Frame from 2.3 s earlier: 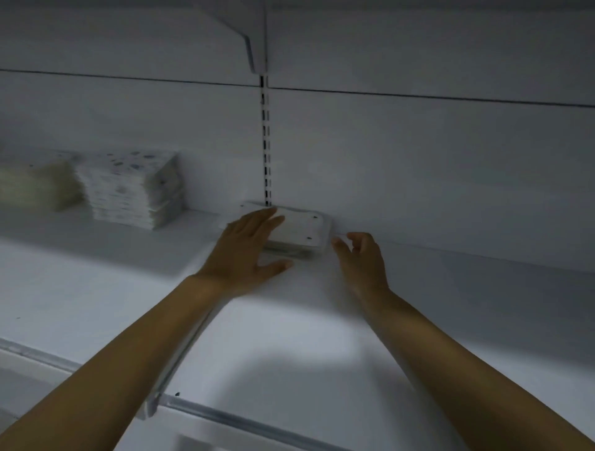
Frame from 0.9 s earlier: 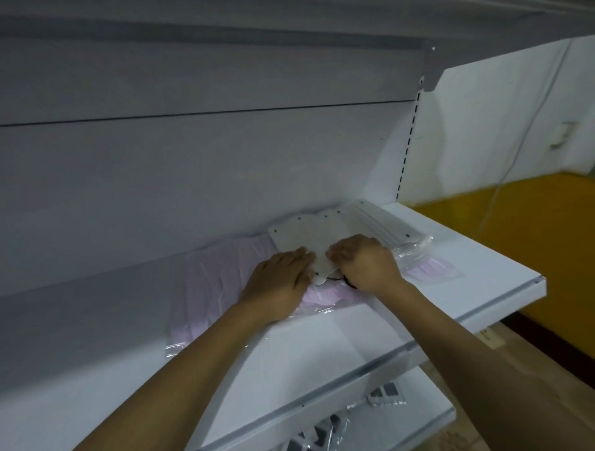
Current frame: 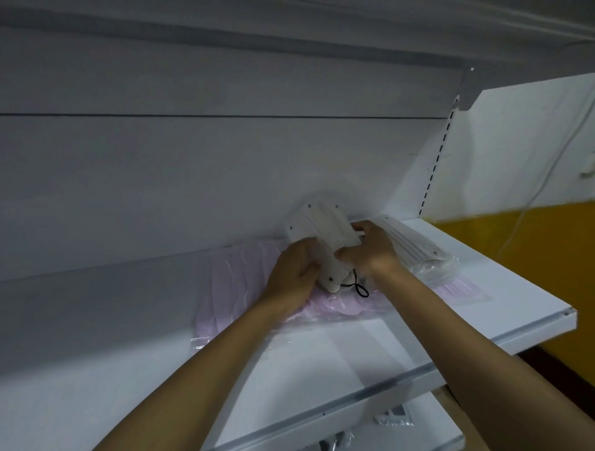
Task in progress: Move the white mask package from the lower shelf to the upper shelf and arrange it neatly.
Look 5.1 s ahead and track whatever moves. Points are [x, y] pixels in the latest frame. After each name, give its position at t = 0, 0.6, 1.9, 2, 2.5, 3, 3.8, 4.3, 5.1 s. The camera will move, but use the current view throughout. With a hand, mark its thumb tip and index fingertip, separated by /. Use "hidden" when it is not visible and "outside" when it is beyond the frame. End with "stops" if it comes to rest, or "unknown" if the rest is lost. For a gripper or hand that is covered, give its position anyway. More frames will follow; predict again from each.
white mask packs with black loop: [323, 244] [10, 232] outside outside outside outside outside outside outside
left hand: [311, 258]/[313, 239] [73, 225]/[99, 217] outside outside outside outside outside outside [203, 287]/[209, 237]
right hand: [335, 250]/[346, 226] [112, 224]/[142, 211] [16, 289]/[23, 289] [22, 292]/[25, 287] outside outside outside outside [223, 272]/[230, 255]

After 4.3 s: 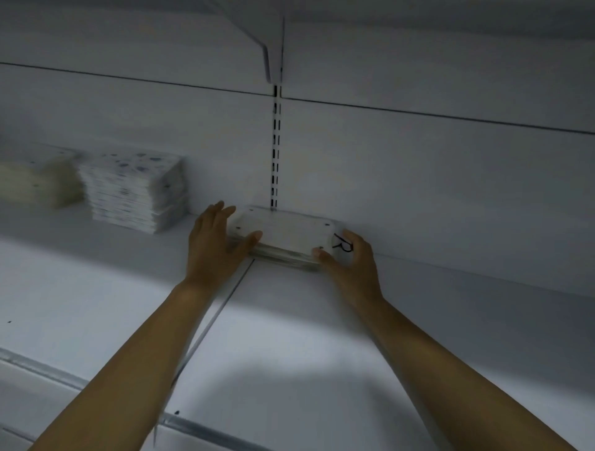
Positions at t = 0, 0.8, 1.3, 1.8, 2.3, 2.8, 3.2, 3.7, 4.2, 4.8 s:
white mask packs with black loop: [284, 232] [423, 264] stops
white mask packs: outside outside outside outside outside outside outside outside [575, 311] [560, 329]
left hand: [259, 234]/[234, 211] outside outside outside outside outside outside outside [543, 325]/[509, 297] [531, 335]/[512, 317]
right hand: [313, 253]/[340, 229] outside outside outside outside outside outside outside outside outside

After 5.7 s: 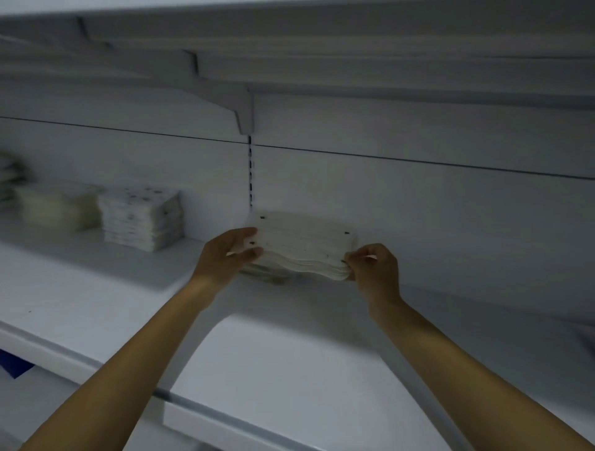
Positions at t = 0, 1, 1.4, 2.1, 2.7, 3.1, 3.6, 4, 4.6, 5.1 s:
white mask packs: [301, 244] [259, 247] [264, 248] [259, 246] [250, 244] stops
left hand: [257, 253]/[254, 234] [237, 260]/[221, 238] [247, 269]/[230, 235] [251, 273]/[255, 248] [286, 262]/[290, 252] [501, 312]/[508, 280] outside outside outside outside
right hand: [342, 255]/[349, 254] [280, 271]/[301, 247] [286, 270]/[304, 253] [279, 271]/[299, 246] [321, 273]/[339, 249] [536, 310]/[538, 279] outside outside outside outside

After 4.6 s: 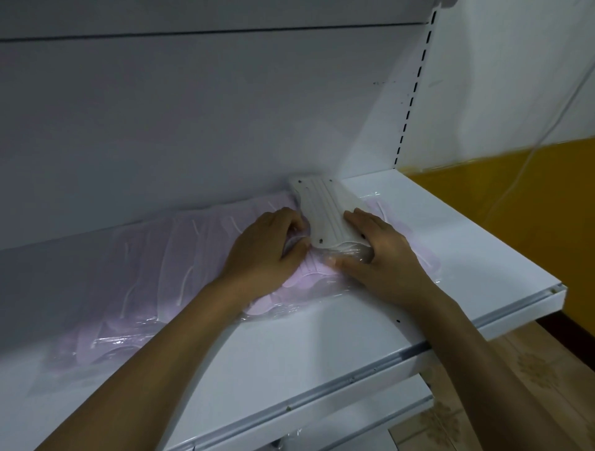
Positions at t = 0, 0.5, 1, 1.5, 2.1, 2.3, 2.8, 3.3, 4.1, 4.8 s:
white mask packs: [330, 214] [352, 191] [368, 191] [338, 159] [91, 193] [21, 216] outside outside outside outside
left hand: [303, 240]/[300, 232] [304, 244]/[319, 231] [304, 243]/[327, 232] [266, 152]/[305, 177] [32, 194]/[84, 184] outside outside outside outside outside
right hand: [330, 253]/[346, 213] [364, 212]/[359, 221] [384, 208]/[372, 216] [390, 209]/[373, 169] [99, 247]/[138, 222] [46, 251]/[52, 243] outside outside outside outside

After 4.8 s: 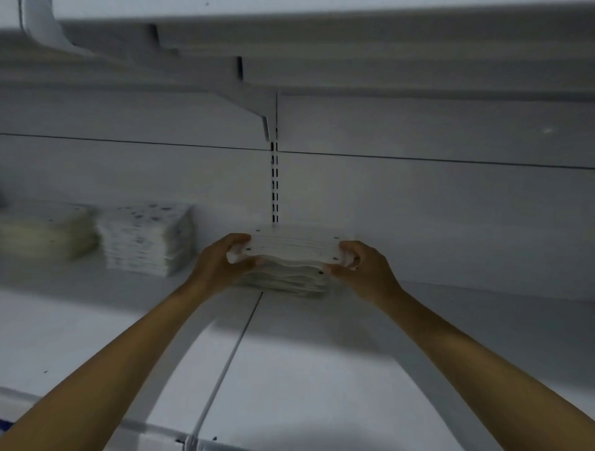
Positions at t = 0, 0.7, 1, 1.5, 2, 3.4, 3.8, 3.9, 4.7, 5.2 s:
left hand: [265, 262]/[252, 239] [273, 273]/[280, 248] [271, 272]/[277, 254] [348, 299]/[347, 272] outside outside outside outside outside outside
right hand: [324, 268]/[337, 245] [298, 276]/[308, 247] [299, 272]/[309, 247] [380, 289]/[389, 261] outside outside outside outside outside outside

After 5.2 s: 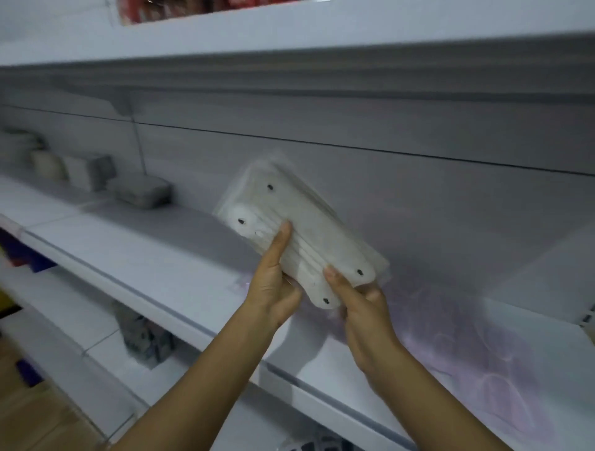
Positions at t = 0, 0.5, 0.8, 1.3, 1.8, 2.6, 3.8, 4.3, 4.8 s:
white mask packs: [299, 232] outside outside outside [76, 199] [113, 164] [99, 167] [103, 166] [104, 166]
left hand: [283, 223]/[300, 224] outside outside outside [67, 211]/[62, 215] [117, 166]/[123, 167] [108, 181]/[119, 173] [117, 187]/[117, 170] [107, 175]/[123, 173]
right hand: [321, 273]/[322, 260] [5, 277]/[46, 261] outside [45, 205]/[59, 195] [121, 216]/[129, 207] [154, 174]/[153, 181] [116, 184]/[157, 180] [128, 186]/[154, 180] [135, 184]/[154, 183]

